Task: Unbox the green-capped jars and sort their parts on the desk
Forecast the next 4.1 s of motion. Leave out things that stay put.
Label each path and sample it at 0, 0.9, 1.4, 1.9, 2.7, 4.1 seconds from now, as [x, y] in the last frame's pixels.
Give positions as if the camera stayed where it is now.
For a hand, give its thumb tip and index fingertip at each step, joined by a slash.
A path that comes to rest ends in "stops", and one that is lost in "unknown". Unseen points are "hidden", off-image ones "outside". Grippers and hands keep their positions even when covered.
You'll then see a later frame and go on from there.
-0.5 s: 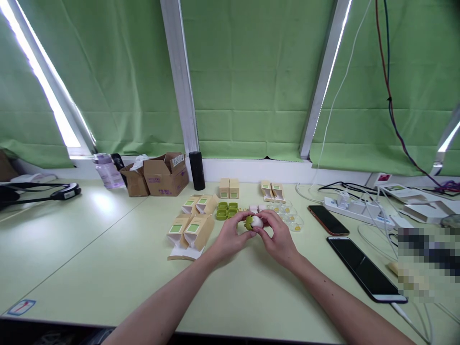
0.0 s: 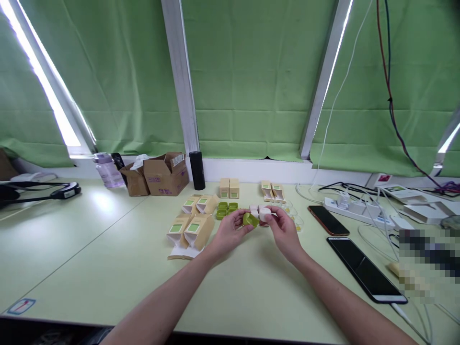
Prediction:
small white jar: [264, 215] [269, 213] [265, 214] [256, 216] [255, 220] [255, 220]
green plastic cap: [250, 220] [243, 212] [240, 209] stops
left hand: [257, 228]/[253, 213] [249, 220]/[243, 204] [245, 216]/[239, 201] stops
right hand: [266, 214]/[264, 210] [270, 214]/[267, 205] [262, 219]/[268, 204] [262, 221]/[254, 214] [261, 226]/[252, 217] [264, 223]/[258, 214]

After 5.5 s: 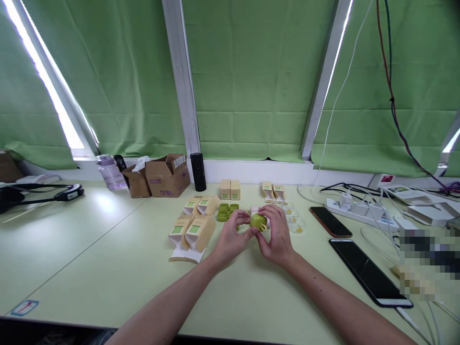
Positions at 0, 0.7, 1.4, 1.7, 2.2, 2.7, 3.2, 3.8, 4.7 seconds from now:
small cream plastic clip: [263, 227] [255, 220] [251, 220] [249, 220] [248, 223] [247, 224] [250, 219] hidden hidden
left hand: [260, 228]/[249, 218] [252, 223]/[251, 215] [249, 222]/[251, 218] [248, 222]/[250, 220] [247, 223]/[248, 223] [248, 224]/[249, 224] [247, 223]/[248, 213] [252, 227]/[252, 211] [252, 230]/[257, 218]
right hand: [257, 229]/[258, 215] [256, 228]/[256, 215] [256, 228]/[255, 212] [255, 229]/[255, 213] [253, 232]/[253, 215] [253, 233]/[252, 217] [258, 222]/[253, 209] [258, 228]/[256, 212] [261, 224]/[254, 225]

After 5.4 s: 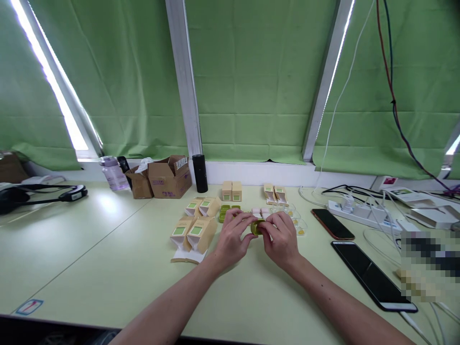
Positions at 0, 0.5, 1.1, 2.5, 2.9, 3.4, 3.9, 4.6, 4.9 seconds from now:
green plastic cap: [257, 227] [256, 226] [256, 225] [251, 221] [239, 209] [233, 205] stops
small cream plastic clip: hidden hidden [256, 226] [254, 225] [254, 228] [245, 222] [243, 224] [247, 223] [247, 223]
left hand: [254, 232]/[258, 220] [253, 230]/[258, 218] [251, 229]/[257, 217] [246, 225]/[251, 212] [237, 215]/[236, 202] [233, 211]/[229, 199] [233, 210]/[229, 200] [231, 205]/[233, 211] [228, 206]/[230, 210]
right hand: [263, 225]/[259, 229] [262, 226]/[260, 230] [262, 226]/[259, 230] [260, 228]/[257, 232] [261, 227]/[256, 230] [250, 221]/[247, 224] [247, 222]/[245, 225] [251, 246]/[248, 249] [253, 244]/[250, 248]

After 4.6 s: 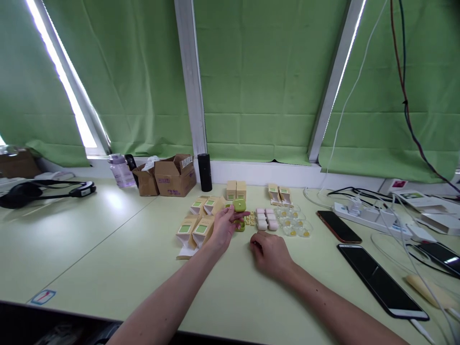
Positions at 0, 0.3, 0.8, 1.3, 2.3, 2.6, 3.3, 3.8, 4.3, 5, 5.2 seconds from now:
green plastic cap: [239, 205] [237, 205] [228, 200] [228, 209] [228, 226] stops
left hand: [236, 204]/[238, 210] [233, 205]/[235, 209] [229, 204]/[229, 210] unknown

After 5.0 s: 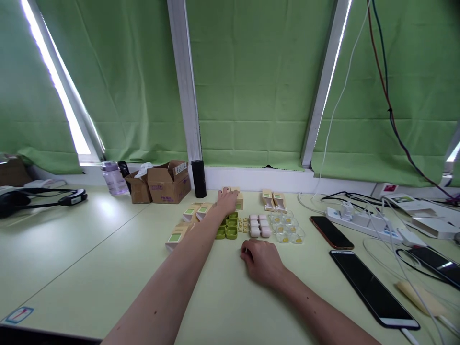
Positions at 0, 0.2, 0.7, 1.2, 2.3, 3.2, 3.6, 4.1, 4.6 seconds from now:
small tan carton with green label: [239, 201] [239, 201] [248, 208] [249, 246] [246, 248] [247, 242] [250, 240] stops
left hand: [234, 205]/[237, 196] [236, 203]/[238, 194] [242, 204]/[241, 197] [243, 250]/[244, 234] [231, 246]/[240, 229] [249, 253]/[245, 234] [252, 251]/[249, 237] [246, 248]/[250, 243] [247, 247]/[251, 237]
right hand: [247, 255]/[245, 256] [247, 255]/[244, 256] [261, 229]/[258, 232] [263, 237]/[261, 238] [264, 244]/[263, 241] [263, 238]/[263, 234] [256, 251]/[259, 227] [256, 255]/[261, 230] [258, 247]/[259, 226]

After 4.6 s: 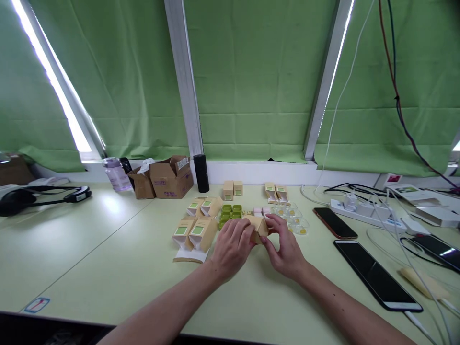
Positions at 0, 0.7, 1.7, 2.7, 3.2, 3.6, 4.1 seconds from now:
green-capped jar: hidden hidden [252, 229] [251, 228] [254, 229] [259, 230] [263, 225]
left hand: [253, 238]/[257, 228] [254, 242]/[257, 227] [247, 239]/[255, 219] [245, 238]/[249, 214] [247, 238]/[250, 215] [252, 242]/[258, 221] [246, 235]/[251, 215]
right hand: [264, 237]/[264, 218] [264, 234]/[263, 218] [278, 222]/[276, 211] [268, 235]/[259, 230] [265, 236]/[260, 227] [262, 231]/[262, 234] [270, 222]/[271, 226]

